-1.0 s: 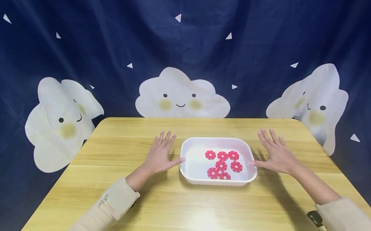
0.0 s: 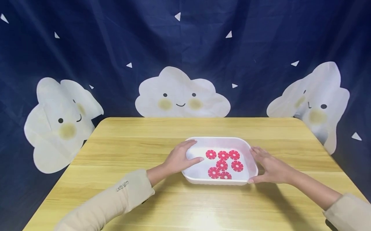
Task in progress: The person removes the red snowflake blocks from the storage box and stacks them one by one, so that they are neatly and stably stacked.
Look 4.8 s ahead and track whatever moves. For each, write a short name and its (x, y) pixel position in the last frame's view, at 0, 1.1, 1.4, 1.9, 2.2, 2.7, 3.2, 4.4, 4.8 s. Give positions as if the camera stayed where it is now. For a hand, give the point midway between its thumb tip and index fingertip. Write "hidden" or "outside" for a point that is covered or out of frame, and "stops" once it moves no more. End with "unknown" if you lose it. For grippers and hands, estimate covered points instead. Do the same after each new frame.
red snowflake block: (211, 155) (211, 155) (211, 155) (211, 155) (212, 155) (208, 155) (205, 155) (175, 144) (167, 149)
left hand: (199, 151) (207, 152) (206, 155) (206, 156) (206, 156) (204, 156) (202, 154) (171, 146) (162, 152)

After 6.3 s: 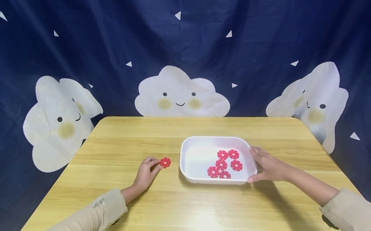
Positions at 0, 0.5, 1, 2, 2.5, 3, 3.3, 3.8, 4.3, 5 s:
red snowflake block: (213, 172) (213, 172) (213, 172) (213, 172) (213, 172) (213, 172) (213, 172) (214, 172) (211, 170) (201, 163)
left hand: (160, 166) (161, 160) (171, 149) (203, 149) (215, 160) (212, 169) (210, 171) (209, 170) (206, 170) (199, 163)

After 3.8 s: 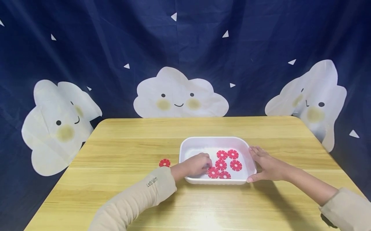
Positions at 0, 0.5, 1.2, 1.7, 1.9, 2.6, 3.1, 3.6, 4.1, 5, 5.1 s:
red snowflake block: (213, 173) (210, 171) (200, 164) (192, 157) (186, 154) (171, 153) (164, 160) (164, 163) stops
left hand: (209, 171) (206, 170) (198, 163) (188, 157) (182, 154) (167, 155) (159, 163) (159, 165) stops

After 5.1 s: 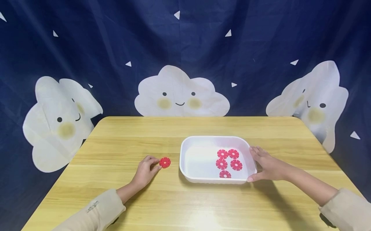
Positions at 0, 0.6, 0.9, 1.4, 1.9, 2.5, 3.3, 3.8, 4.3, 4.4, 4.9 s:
left hand: (159, 165) (160, 165) (160, 165) (158, 165) (161, 157) (179, 150) (209, 156) (220, 157) (218, 162) stops

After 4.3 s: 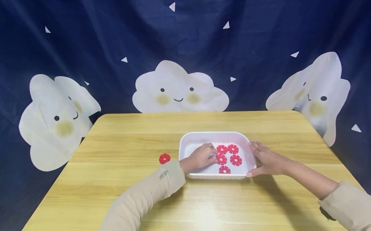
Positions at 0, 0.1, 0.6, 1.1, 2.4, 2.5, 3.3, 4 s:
red snowflake block: (221, 160) (221, 160) (221, 160) (214, 162) (199, 154) (198, 154) (180, 148) (165, 155)
left hand: (217, 159) (217, 158) (216, 159) (210, 162) (196, 154) (194, 155) (176, 149) (160, 157)

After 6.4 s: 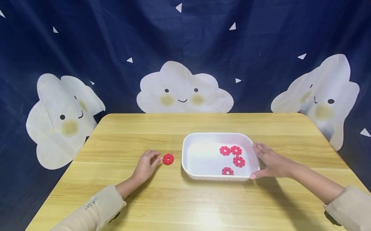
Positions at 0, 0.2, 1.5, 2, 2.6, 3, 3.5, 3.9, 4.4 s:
red snowflake block: (228, 172) (228, 172) (228, 172) (228, 172) (228, 172) (229, 171) (220, 167) (216, 165) (211, 159)
left hand: (160, 158) (164, 150) (213, 155) (226, 168) (225, 169) (224, 170) (216, 167) (213, 165) (208, 159)

